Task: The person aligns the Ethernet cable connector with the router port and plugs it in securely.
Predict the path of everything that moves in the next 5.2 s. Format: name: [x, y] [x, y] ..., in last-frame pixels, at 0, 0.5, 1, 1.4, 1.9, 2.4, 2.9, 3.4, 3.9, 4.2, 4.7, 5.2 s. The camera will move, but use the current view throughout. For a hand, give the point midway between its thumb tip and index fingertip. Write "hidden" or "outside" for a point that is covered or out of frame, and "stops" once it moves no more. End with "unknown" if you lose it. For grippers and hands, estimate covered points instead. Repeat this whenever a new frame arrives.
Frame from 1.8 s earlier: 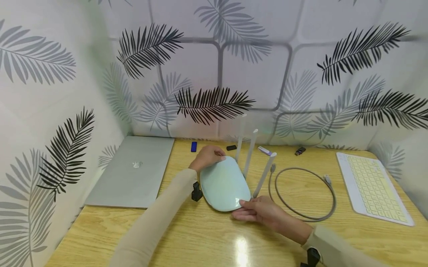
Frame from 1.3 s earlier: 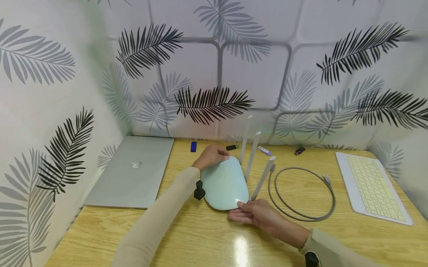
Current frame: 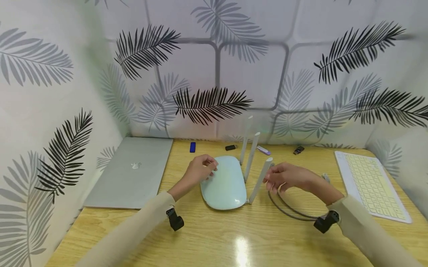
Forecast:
white three-antenna router: [224, 182] [224, 182] [224, 182] [224, 182] [222, 182] [226, 177] [226, 172] [229, 169] stops
left hand: [218, 161] [233, 203] [231, 203] [230, 202] [227, 201] [218, 194] [206, 179] [205, 168] [206, 161] [208, 160] [209, 159] [211, 159]
right hand: [263, 176] [252, 148] [235, 150] [234, 153] [235, 156] [244, 158] [250, 162] [253, 166] [256, 171] [255, 172] [253, 170] [254, 166]

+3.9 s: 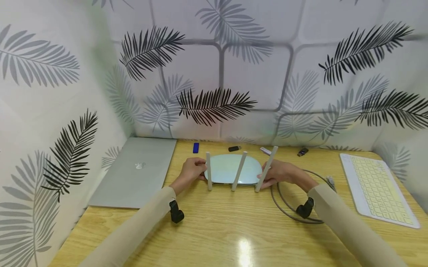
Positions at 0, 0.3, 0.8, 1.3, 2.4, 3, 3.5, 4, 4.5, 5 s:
gray Ethernet cable: [306, 220] [306, 220] [306, 220] [306, 220] [305, 221] [303, 224] [303, 240] [299, 243] [299, 246] [295, 243]
right hand: [259, 173] [258, 174] [256, 171] [257, 167] [270, 170] [268, 174] [263, 187] [257, 190] [259, 192] [252, 194]

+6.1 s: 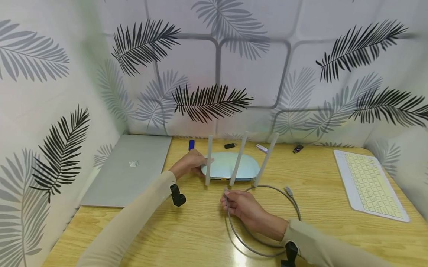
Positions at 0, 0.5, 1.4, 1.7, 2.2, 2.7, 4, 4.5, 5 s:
gray Ethernet cable: [264, 246] [257, 246] [255, 242] [254, 241] [253, 237] stops
right hand: [222, 190] [221, 186] [222, 179] stops

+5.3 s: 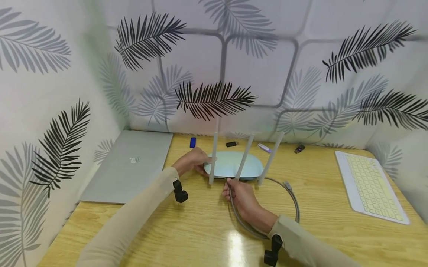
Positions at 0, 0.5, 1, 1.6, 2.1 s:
gray Ethernet cable: [256, 235] [258, 231] [259, 230] [262, 232] [265, 232]
right hand: [225, 178] [227, 176] [227, 180] [229, 184] [276, 176]

